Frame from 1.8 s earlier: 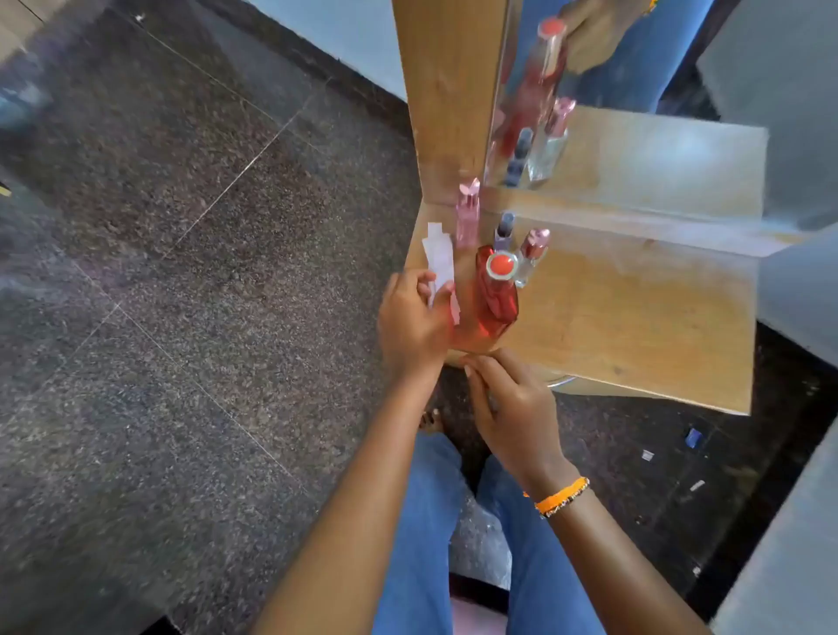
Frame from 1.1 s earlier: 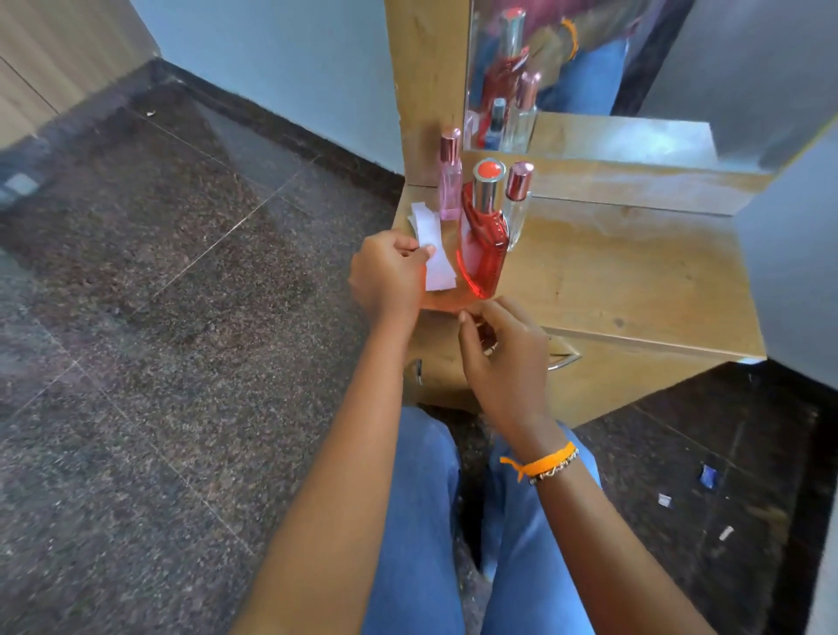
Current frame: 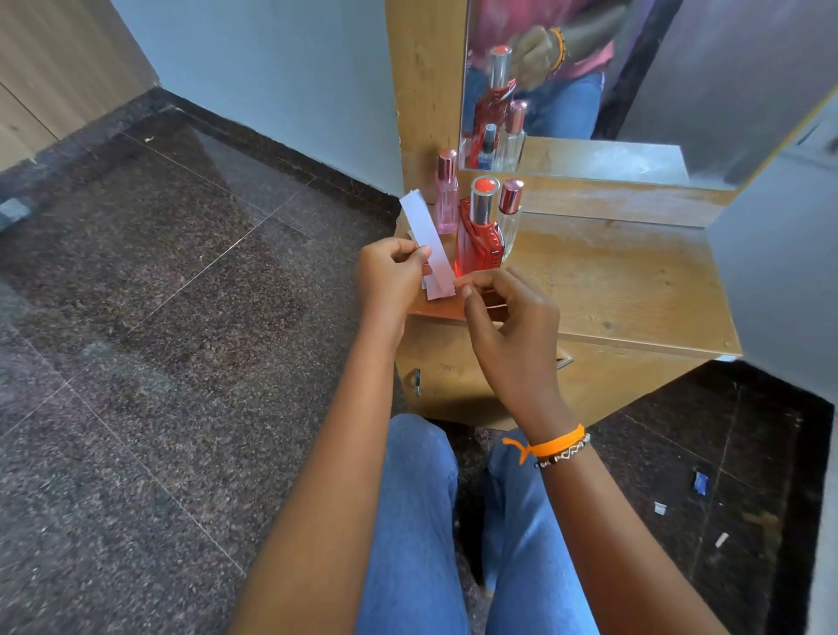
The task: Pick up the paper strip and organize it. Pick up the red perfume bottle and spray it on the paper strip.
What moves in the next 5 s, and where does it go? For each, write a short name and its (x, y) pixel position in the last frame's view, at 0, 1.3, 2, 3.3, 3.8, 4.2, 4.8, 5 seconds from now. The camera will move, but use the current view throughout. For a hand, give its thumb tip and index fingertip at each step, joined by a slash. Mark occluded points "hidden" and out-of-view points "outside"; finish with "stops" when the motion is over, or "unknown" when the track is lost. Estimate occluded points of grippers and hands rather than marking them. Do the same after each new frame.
white paper strip: (427, 242) (432, 270) (418, 257) (442, 256) (505, 286) (534, 276) (543, 277) hidden
left hand: (426, 250)/(432, 254) (413, 278)/(438, 260) (395, 277)/(414, 264) (419, 272)/(426, 253) (415, 273)/(430, 248) (461, 276)/(472, 256) (465, 286)/(472, 267) (458, 282)/(467, 269)
right hand: (471, 285)/(459, 285) (435, 295)/(426, 298) (430, 280)/(427, 259) (460, 285)/(444, 262) (521, 320)/(505, 310) (542, 306)/(534, 298) (534, 277)/(544, 277) (475, 266)/(498, 245)

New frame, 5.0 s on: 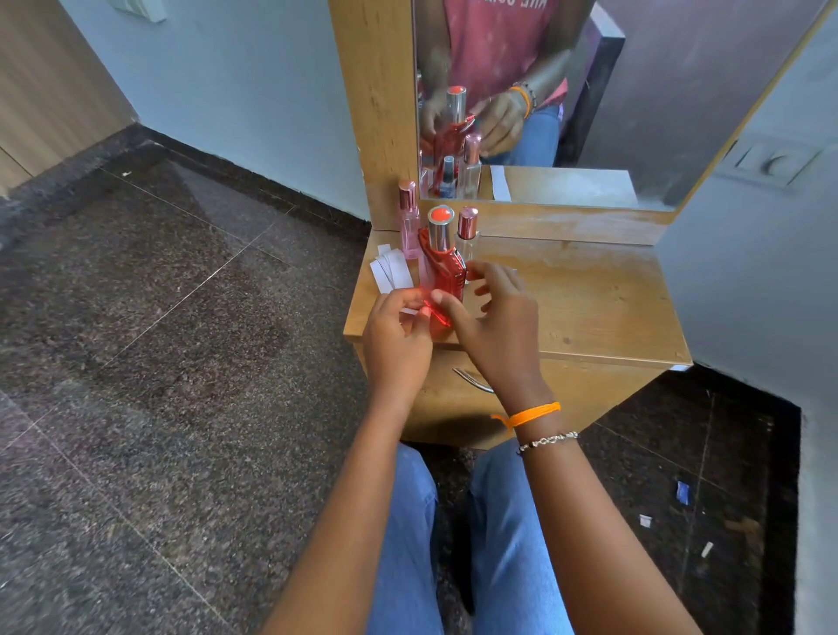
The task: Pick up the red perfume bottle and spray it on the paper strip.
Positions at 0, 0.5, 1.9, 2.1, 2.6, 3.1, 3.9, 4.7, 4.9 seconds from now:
red perfume bottle: (443, 279) (467, 297) (509, 276) (535, 301) (517, 265) (519, 266) (586, 326) (584, 381) (597, 391)
silver cap with red top: (441, 228) (482, 228) (542, 239) (565, 241) (588, 202) hidden hidden (574, 286) (574, 286)
left hand: (422, 305)/(431, 293) (468, 285)/(458, 256) (533, 282)/(513, 258) (535, 297)/(535, 272) (523, 260)/(512, 237) (522, 263)/(514, 238) (505, 293)/(496, 259) (508, 312)/(510, 278) (507, 316)/(511, 294)
right hand: (437, 289)/(458, 269) (478, 295)/(478, 278) (539, 170)/(553, 200) (569, 126)/(587, 174) (581, 196)/(604, 169) (574, 268)/(604, 245) (568, 321)/(595, 247) (566, 365)/(583, 292) (551, 369)/(598, 298)

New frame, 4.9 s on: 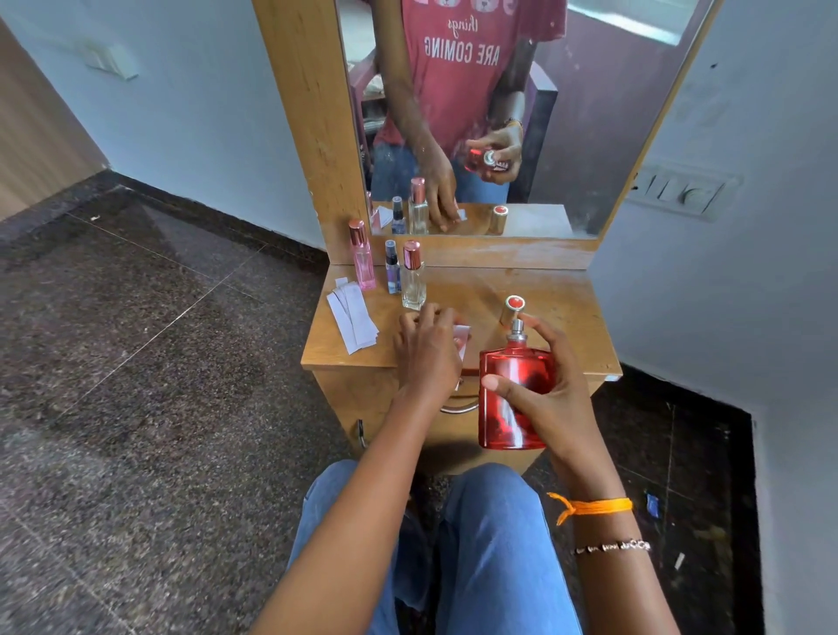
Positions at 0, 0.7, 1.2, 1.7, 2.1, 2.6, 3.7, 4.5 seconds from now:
white paper strip: (462, 343) (450, 331) (448, 327) (455, 337) (474, 317) (468, 328) (460, 331) (460, 331)
red perfume bottle: (516, 398) (510, 357) (504, 330) (515, 337) (506, 353) (510, 361) (463, 345) (480, 360)
silver cap with red top: (512, 310) (512, 310) (512, 310) (512, 310) (512, 310) (512, 310) hidden (493, 291)
left hand: (456, 338)/(458, 318) (461, 307)/(463, 301) (458, 308)/(457, 297) (460, 312)/(454, 306) (464, 308)/(466, 307) (470, 319)/(459, 293) (471, 319)/(466, 300) (481, 335)/(476, 298)
right hand: (484, 383)/(520, 316) (470, 347)/(506, 279) (493, 343)/(482, 295) (493, 358)/(500, 296) (473, 371)/(492, 308) (476, 365)/(499, 304) (507, 326)/(486, 303) (494, 298)/(481, 266)

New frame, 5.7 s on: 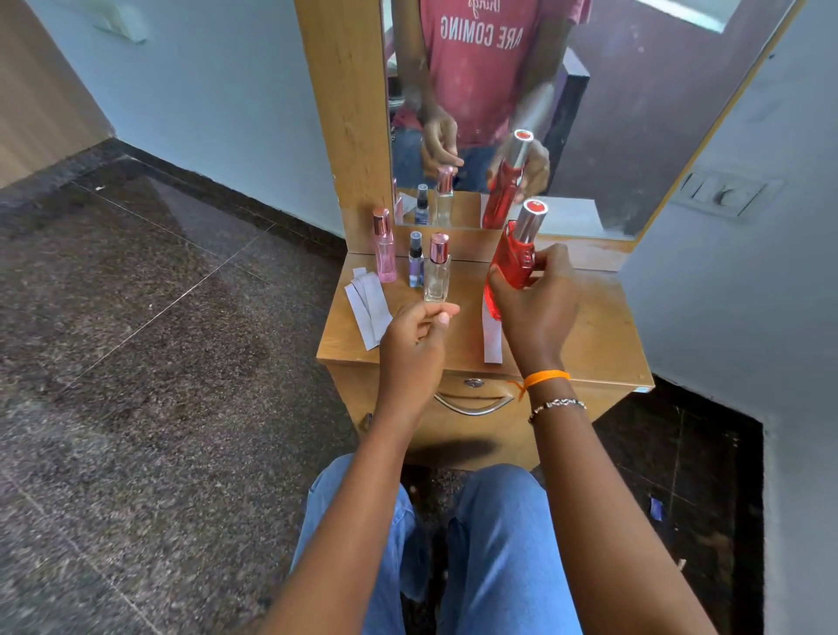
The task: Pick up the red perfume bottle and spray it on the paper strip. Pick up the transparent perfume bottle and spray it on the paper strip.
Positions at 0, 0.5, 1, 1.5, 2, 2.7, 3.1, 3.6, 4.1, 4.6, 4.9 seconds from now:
white paper strip: hidden hidden (369, 307) (370, 310) (376, 322) (488, 345) (476, 331) (538, 342) (534, 324) (537, 332) (538, 338)
transparent perfume bottle: (436, 280) (436, 280) (436, 280) (436, 280) (436, 280) (436, 280) (436, 280) (436, 280) (437, 278) (434, 289) (449, 310)
metallic pink cap: (439, 247) (439, 247) (439, 247) (439, 247) (439, 247) (439, 247) (439, 247) (439, 247) (439, 247) (438, 258) (464, 273)
left hand: (441, 313)/(460, 304) (428, 316)/(447, 307) (351, 318)/(341, 299) (349, 291)/(350, 297) (384, 295)/(384, 294) (464, 345)/(469, 318) (473, 326)/(488, 320) (497, 320)/(501, 308) (452, 284)/(425, 261) (442, 280)/(429, 261) (447, 310)/(448, 283)
right hand: (494, 266)/(522, 270) (482, 276)/(529, 274) (384, 315)/(382, 304) (382, 317)/(377, 302) (402, 291)/(390, 281) (513, 352)/(513, 343) (504, 365)/(509, 358) (541, 341)/(544, 336) (534, 331)/(531, 332) (487, 296)/(486, 293) (444, 278)/(460, 272)

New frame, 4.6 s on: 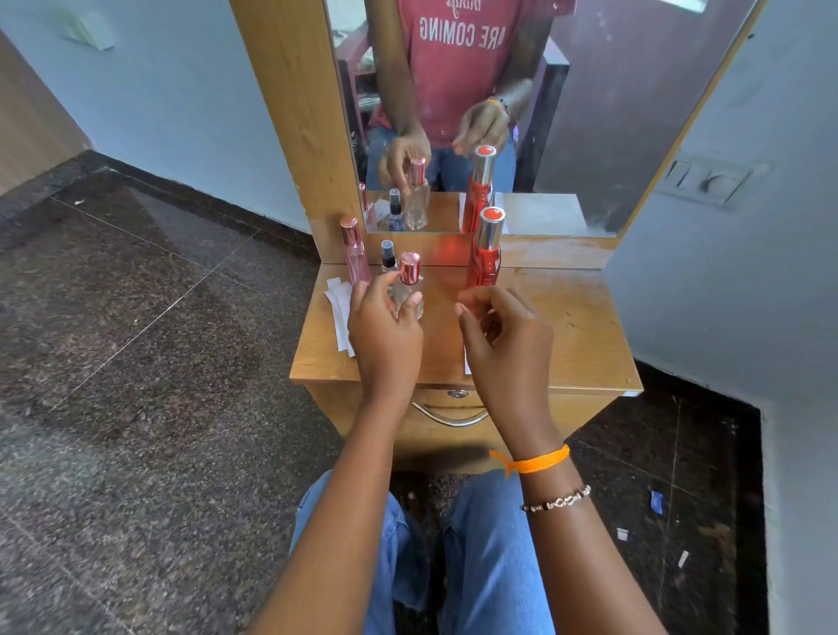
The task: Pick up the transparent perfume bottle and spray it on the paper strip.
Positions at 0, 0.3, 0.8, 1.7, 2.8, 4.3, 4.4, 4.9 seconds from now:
white paper strip: (517, 340) (519, 346) (521, 356) (521, 356) (511, 363) (505, 376) stops
transparent perfume bottle: (409, 300) (424, 322) (468, 345) (555, 355) (561, 373) (543, 353) stops
metallic pink cap: (410, 267) (434, 284) (564, 329) hidden hidden hidden hidden hidden
left hand: (415, 290)/(402, 271) (420, 324)/(420, 295) (464, 338)/(464, 313) (519, 318)/(531, 300) (521, 354)/(496, 313) (510, 352)/(516, 338) stops
right hand: (461, 306)/(459, 304) (413, 291)/(430, 284) (556, 337)/(550, 319) (537, 357)/(573, 306) (550, 366)/(579, 305) (525, 365)/(519, 303) (516, 361)/(516, 301) (524, 361)/(522, 302)

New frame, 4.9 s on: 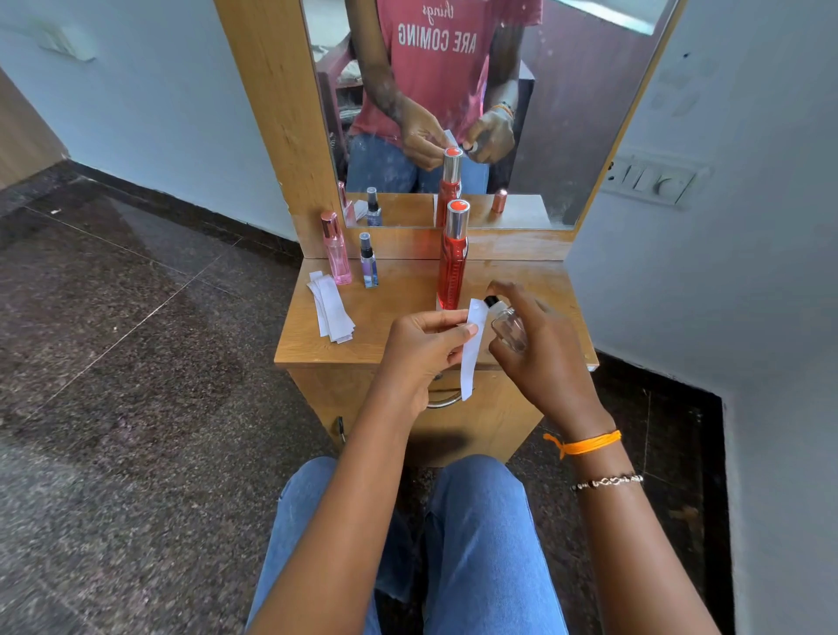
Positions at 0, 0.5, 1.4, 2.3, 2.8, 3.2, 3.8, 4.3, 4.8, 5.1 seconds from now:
white paper strip: (471, 348) (475, 353) (481, 341) (474, 313) stops
transparent perfume bottle: (511, 330) (534, 341) (539, 346) (500, 367) (476, 363) (471, 367) (476, 366) (476, 354) (484, 276) (479, 282)
metallic pink cap: hidden hidden hidden (528, 323) (505, 324) (486, 325) (495, 334) (489, 320) (494, 241) (487, 250)
left hand: (474, 328)/(478, 314) (480, 330)/(471, 324) (476, 342)/(475, 324) (510, 358)/(506, 334) (491, 357)/(483, 327) (486, 354)/(465, 307) (494, 364)/(470, 311) (489, 351)/(468, 305) (439, 333)/(446, 317) (436, 333)/(445, 319)
right hand: (490, 338)/(486, 283) (514, 351)/(515, 298) (513, 351)/(521, 303) (473, 375)/(516, 325) (526, 334)/(508, 317) (483, 334)/(478, 308) (485, 334)/(486, 320) (476, 365)/(476, 324) (488, 282)/(484, 254) (484, 289)/(484, 259)

